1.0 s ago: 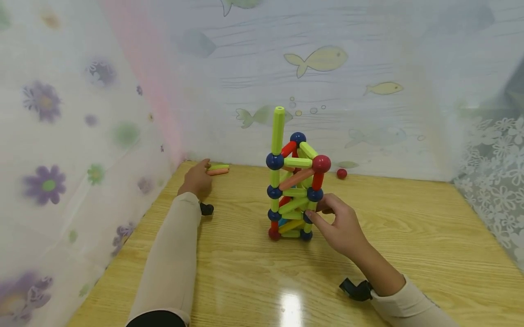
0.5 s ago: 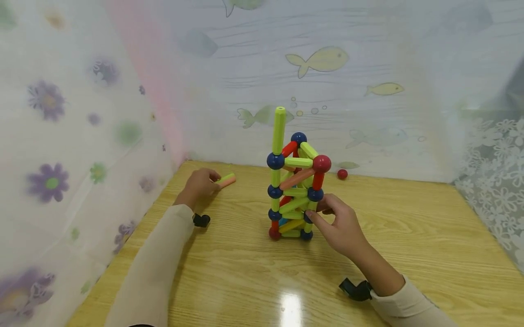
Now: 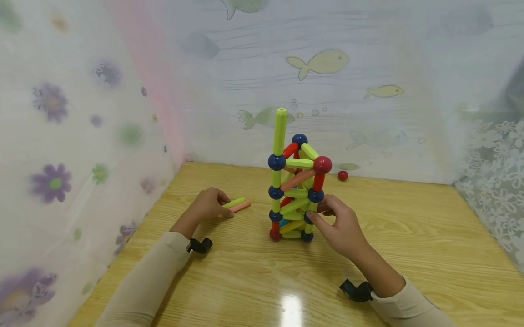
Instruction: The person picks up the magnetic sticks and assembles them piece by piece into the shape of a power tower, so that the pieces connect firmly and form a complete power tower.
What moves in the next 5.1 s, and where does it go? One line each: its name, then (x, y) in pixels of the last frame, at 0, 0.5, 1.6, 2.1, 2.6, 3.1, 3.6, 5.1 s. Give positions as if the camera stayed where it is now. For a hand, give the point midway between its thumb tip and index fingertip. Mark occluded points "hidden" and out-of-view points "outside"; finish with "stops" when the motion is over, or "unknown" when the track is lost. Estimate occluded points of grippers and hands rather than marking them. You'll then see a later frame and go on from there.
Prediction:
lime green magnetic stick: (233, 203) (230, 179) (320, 131) (321, 135) (306, 137) (284, 133) (281, 127) (277, 118)
salmon orange magnetic stick: (240, 207) (229, 198) (229, 198) (229, 198) (229, 198) (229, 198) (229, 198) (295, 143)
left hand: (230, 208) (228, 184) (322, 147) (295, 159) (290, 178) (292, 172) (275, 157) (288, 137)

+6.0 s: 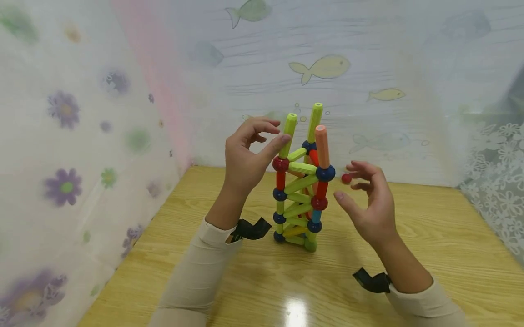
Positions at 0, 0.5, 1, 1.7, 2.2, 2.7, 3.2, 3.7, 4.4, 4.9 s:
red magnetic ball: (346, 179) (346, 179) (346, 179) (346, 179) (346, 179) (346, 179) (342, 182) (341, 153) (312, 105) (305, 107)
left hand: (282, 136) (289, 138) (292, 138) (290, 139) (288, 180) (288, 186) stops
right hand: (337, 178) (319, 133) (316, 131) (322, 137) (345, 171) (345, 177) (341, 179) (338, 152) (315, 102) (309, 106)

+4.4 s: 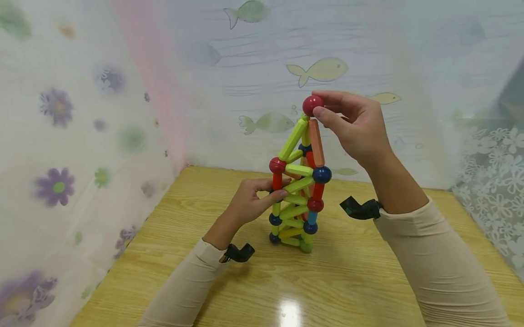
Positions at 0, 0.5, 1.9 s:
right hand: (313, 104) (307, 108) (301, 109)

